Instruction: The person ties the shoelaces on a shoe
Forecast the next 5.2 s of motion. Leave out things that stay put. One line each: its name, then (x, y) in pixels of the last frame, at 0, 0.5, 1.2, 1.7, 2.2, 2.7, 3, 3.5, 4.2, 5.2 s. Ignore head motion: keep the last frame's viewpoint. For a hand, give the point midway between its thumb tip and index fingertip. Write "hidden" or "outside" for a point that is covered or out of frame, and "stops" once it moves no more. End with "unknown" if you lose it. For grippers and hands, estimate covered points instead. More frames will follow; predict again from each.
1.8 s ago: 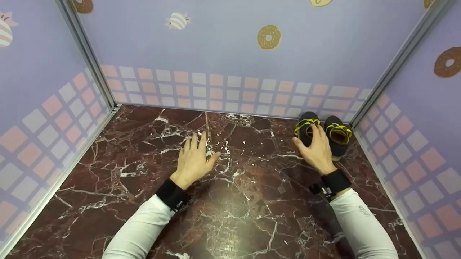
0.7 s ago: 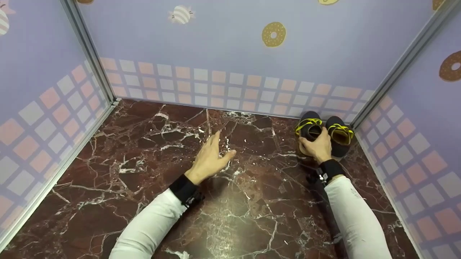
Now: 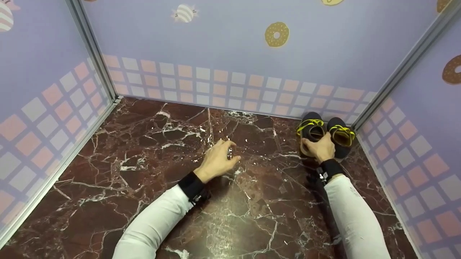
dark shoe with yellow laces: (310, 132) (311, 131) (300, 135) (284, 139) (275, 141) (268, 142) (260, 145) (245, 151) (236, 164) (234, 176)
left hand: (235, 149) (236, 150) (240, 150) (244, 149) (254, 144) (259, 142) (251, 139) (242, 149) (231, 157) (218, 160)
right hand: (314, 132) (313, 133) (304, 133) (286, 139) (277, 142) (271, 146) (259, 150) (244, 160) (233, 176) (240, 163)

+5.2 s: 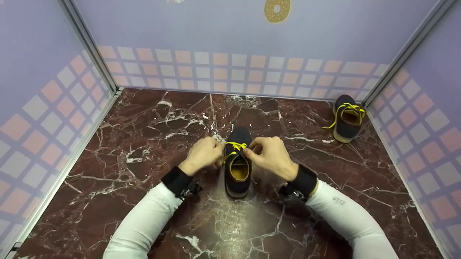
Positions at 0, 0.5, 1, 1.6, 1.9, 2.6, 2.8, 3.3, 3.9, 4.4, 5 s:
left hand: (222, 148) (228, 153) (231, 144) (241, 141) (242, 137) (248, 127) (251, 127) (253, 135) (245, 130) stops
right hand: (244, 149) (242, 147) (245, 141) (247, 135) (250, 131) (254, 121) (252, 118) (246, 117) (249, 123) (251, 134) (246, 141)

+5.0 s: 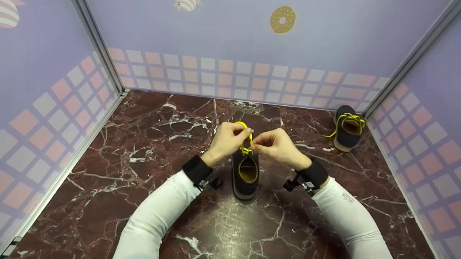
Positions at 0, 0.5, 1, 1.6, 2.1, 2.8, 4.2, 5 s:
left hand: (247, 132) (246, 133) (249, 134) (250, 135) (249, 134) (238, 121) (222, 128) (236, 156)
right hand: (249, 144) (249, 146) (249, 140) (248, 138) (252, 131) (261, 116) (270, 145) (257, 155)

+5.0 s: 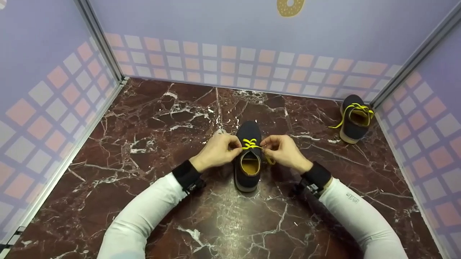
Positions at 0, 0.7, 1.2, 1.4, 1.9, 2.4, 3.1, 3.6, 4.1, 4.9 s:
left hand: (239, 148) (237, 151) (242, 144) (245, 140) (248, 136) stops
right hand: (260, 147) (262, 150) (262, 150) (262, 151) (261, 152) (262, 150) (264, 140) (259, 130) (242, 120) (231, 128)

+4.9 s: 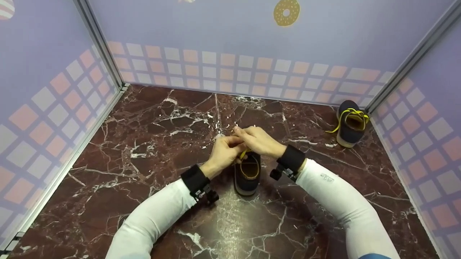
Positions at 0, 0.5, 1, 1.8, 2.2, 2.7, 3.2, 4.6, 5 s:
left hand: (246, 141) (246, 140) (247, 141) (235, 145) (235, 144) (235, 139) (239, 147) (251, 150) (248, 140)
right hand: (231, 132) (249, 138) stops

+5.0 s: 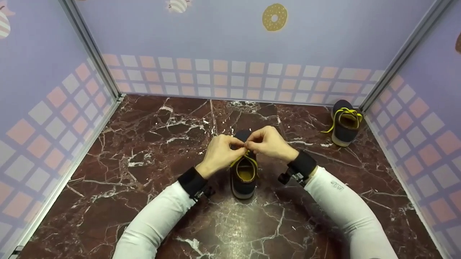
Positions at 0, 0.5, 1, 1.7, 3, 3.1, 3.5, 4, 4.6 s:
right hand: (244, 143) (243, 153) (246, 152) (241, 144) (242, 146) (242, 147) (243, 150) (244, 148) (244, 146)

